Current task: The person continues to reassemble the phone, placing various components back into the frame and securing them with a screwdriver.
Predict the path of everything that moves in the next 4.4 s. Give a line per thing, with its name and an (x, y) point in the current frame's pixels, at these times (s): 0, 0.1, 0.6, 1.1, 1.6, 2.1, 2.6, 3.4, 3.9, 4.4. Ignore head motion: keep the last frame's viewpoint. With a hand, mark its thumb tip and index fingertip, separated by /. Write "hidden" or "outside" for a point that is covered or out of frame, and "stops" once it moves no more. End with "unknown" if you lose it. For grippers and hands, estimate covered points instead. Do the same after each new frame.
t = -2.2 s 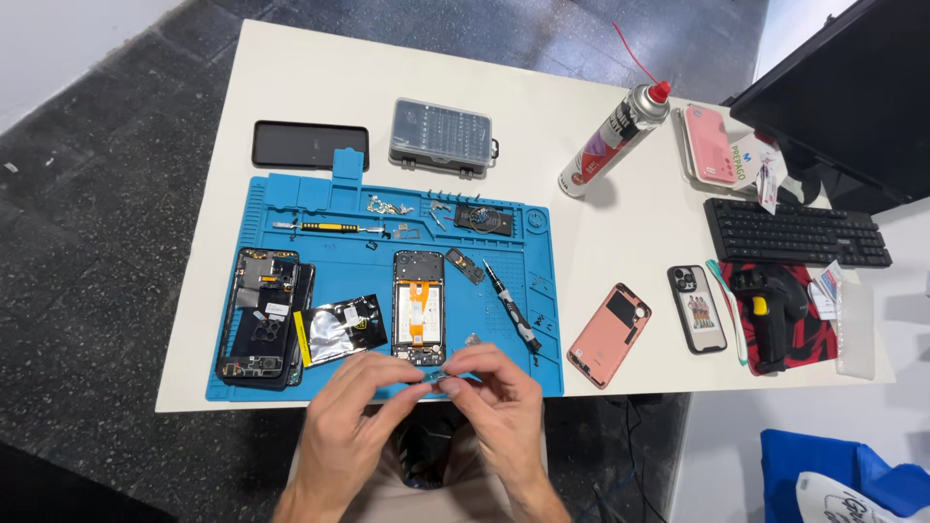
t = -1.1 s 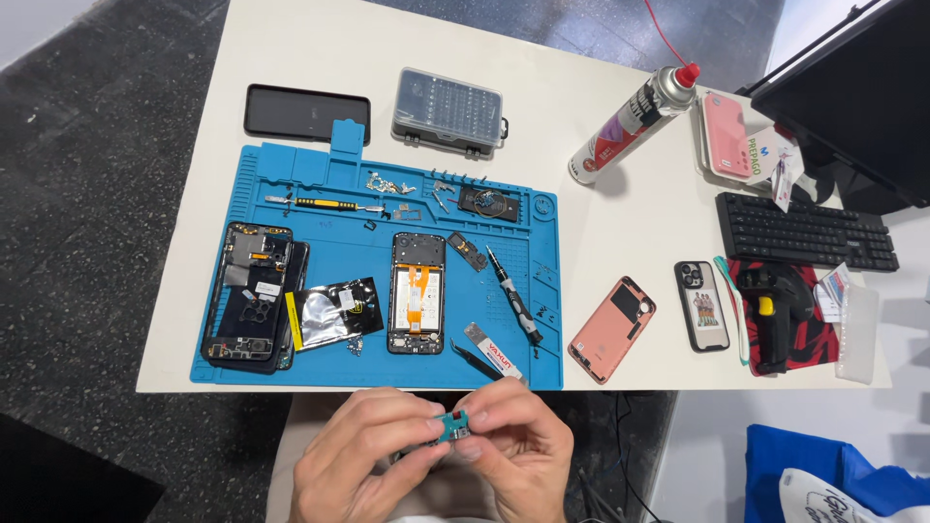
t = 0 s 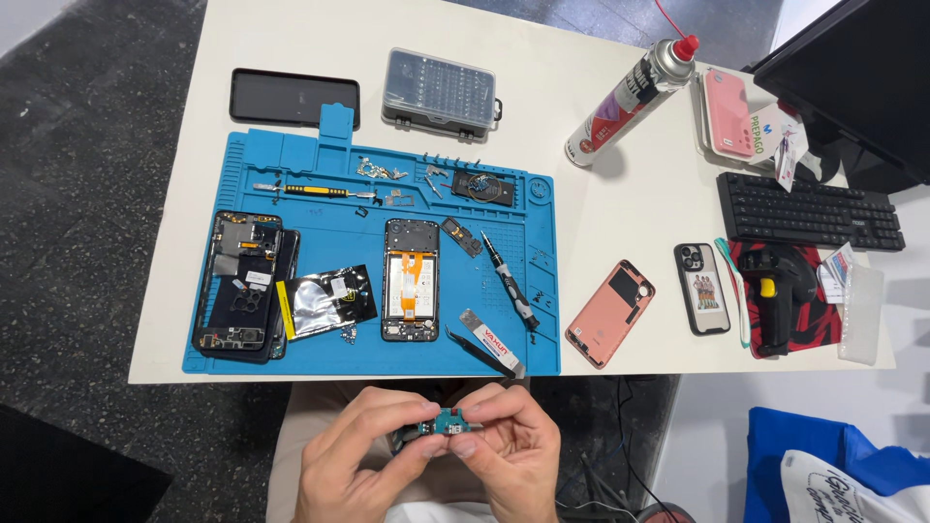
small teal circuit board: (443, 424) (444, 426) (416, 378) (394, 324) (402, 329) stops
black tweezers: (478, 353) (478, 353) (478, 353) (470, 349) (437, 361) (437, 361) (433, 359) stops
left hand: (441, 442)/(430, 410) (441, 441)/(432, 410) (411, 384)/(412, 347) (388, 329)/(397, 315) (394, 329)/(403, 332) stops
right hand: (455, 437)/(468, 419) (454, 441)/(468, 423) (475, 347)/(477, 322) (455, 348)/(466, 328) (412, 345)/(408, 344) (410, 345)/(405, 344) stops

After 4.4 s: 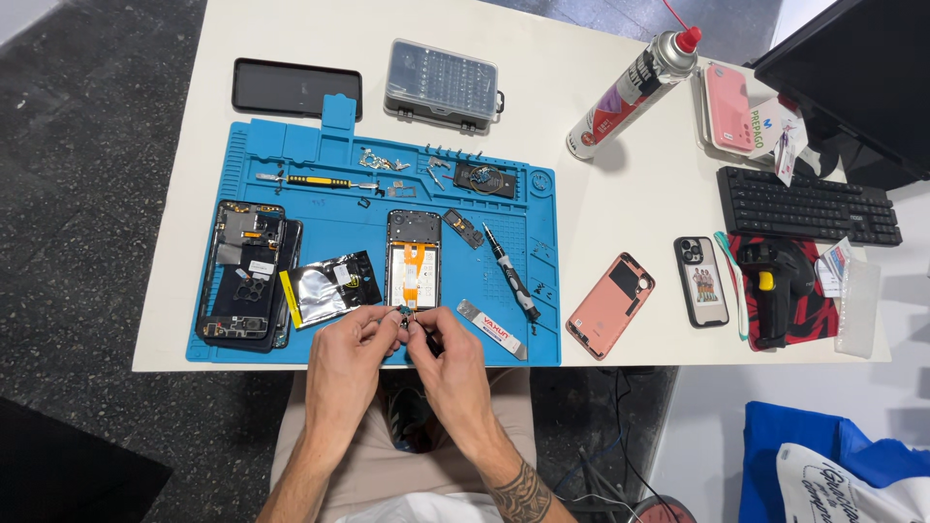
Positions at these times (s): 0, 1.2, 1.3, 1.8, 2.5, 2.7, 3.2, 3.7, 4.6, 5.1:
small teal circuit board: (404, 315) (402, 315) (401, 315) (402, 315) (404, 319) (408, 319) (414, 329) stops
left hand: (397, 316)/(402, 323) (398, 317)/(401, 318) (398, 317)/(400, 318) (398, 318)/(402, 319) (394, 327)/(400, 319) (399, 328)/(408, 322) (408, 341)/(417, 334) (403, 339)/(411, 333) (409, 343)/(417, 338) (409, 338)/(420, 334)
right hand: (411, 326)/(411, 329) (408, 331)/(408, 333) (409, 330)/(406, 331) (408, 330)/(405, 334) (408, 325)/(411, 317) (414, 327)/(418, 316) (412, 335)/(422, 327) (418, 339)/(420, 327) stops

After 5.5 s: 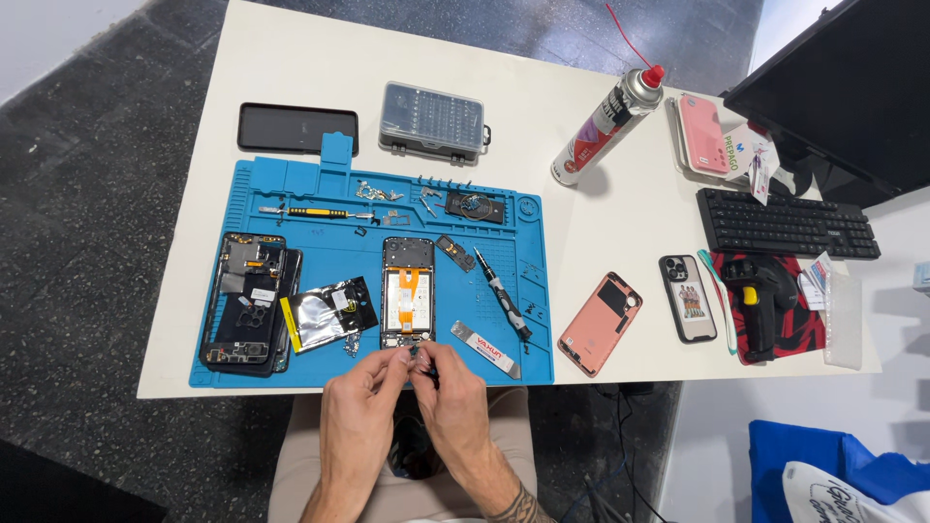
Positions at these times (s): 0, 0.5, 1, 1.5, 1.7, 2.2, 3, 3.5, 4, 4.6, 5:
small teal circuit board: (413, 352) (415, 358) (419, 363) (403, 358) (400, 357) (388, 349) (400, 365) (410, 380) (420, 398) (416, 392) (413, 365)
black tweezers: (432, 375) (440, 387) (442, 384) (510, 326) (511, 328) (491, 321) (505, 344) stops
left hand: (403, 357)/(413, 356) (408, 369)/(413, 356) (407, 373)/(416, 366) (387, 358)/(404, 357) (385, 356)/(401, 353) (375, 355)/(391, 345) (392, 374)/(415, 365) (398, 375)/(429, 384) (407, 391)/(424, 399) (406, 402)/(413, 387) (406, 379)/(406, 356)
right hand: (414, 365)/(420, 352) (416, 373)/(425, 361) (423, 372)/(432, 367) (495, 314)/(491, 297) (505, 323)/(496, 329) (499, 332)/(498, 350) (442, 388)/(432, 374) (466, 382)/(455, 392) (430, 403)/(420, 389) (428, 398)/(420, 382) (427, 371)/(422, 352)

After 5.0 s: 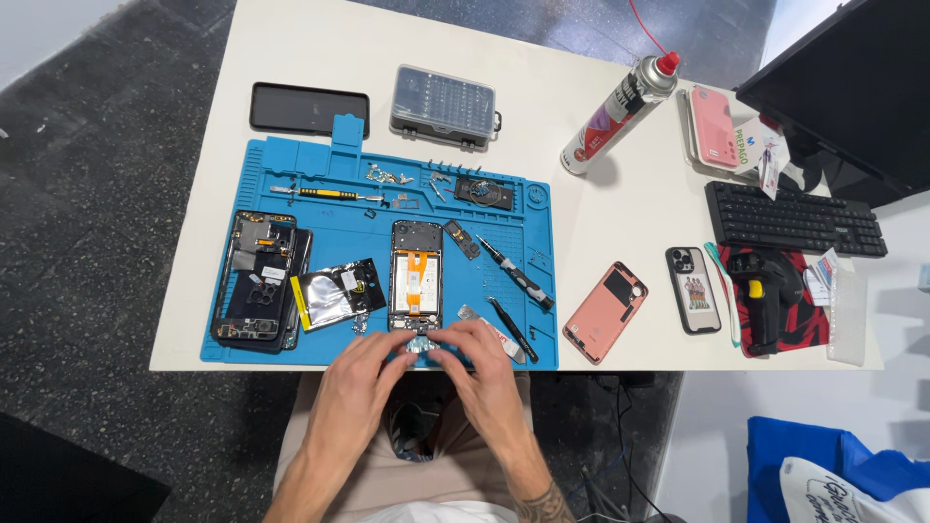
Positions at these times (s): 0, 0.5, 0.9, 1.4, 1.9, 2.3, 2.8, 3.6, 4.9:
small teal circuit board: (420, 346) (420, 332) stops
black tweezers: (513, 328) (513, 328) (513, 328) (513, 328) (513, 328) (513, 328) (513, 328) (513, 328) (492, 308)
left hand: (413, 359)/(413, 337) (408, 339)/(406, 325) (404, 337)/(402, 325) (404, 336)/(403, 324) (405, 336)/(401, 324) (384, 341)/(401, 325) (396, 353)/(415, 328) (401, 351)/(422, 323) (400, 345)/(422, 317)
right hand: (434, 352)/(429, 334) (432, 341)/(436, 324) (429, 338)/(433, 328) (429, 338)/(431, 324) (429, 337)/(431, 325) (431, 337)/(428, 325) (455, 346)/(436, 327) (452, 345)/(437, 326) (484, 321)/(489, 305)

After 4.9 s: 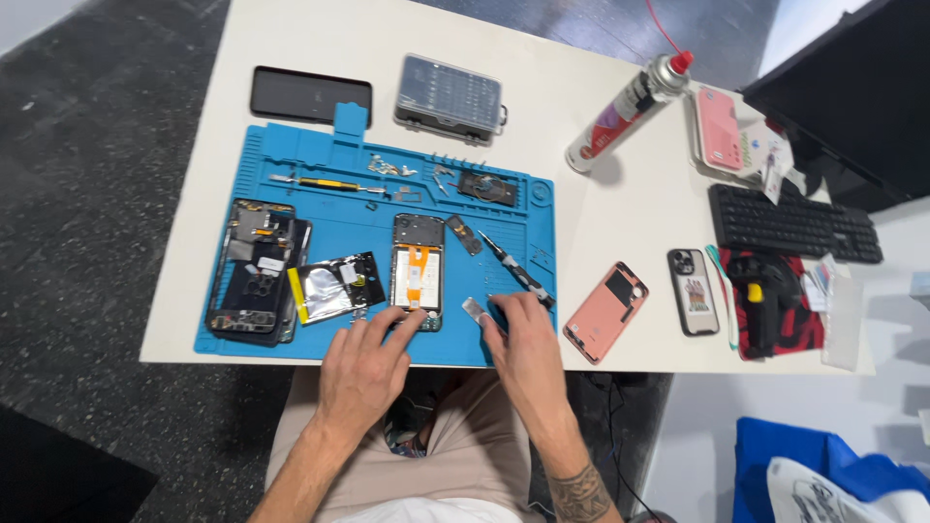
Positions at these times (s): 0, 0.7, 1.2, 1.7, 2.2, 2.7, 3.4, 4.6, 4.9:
black tweezers: (494, 305) (500, 320) (469, 323) (452, 317) (446, 326) (449, 328) (459, 336) stops
right hand: (485, 318)/(490, 302) (490, 314)/(492, 308) (453, 323)/(453, 304) (444, 315)/(439, 313) (443, 326)/(435, 322) (449, 329)/(434, 316) (444, 332)/(443, 328) stops

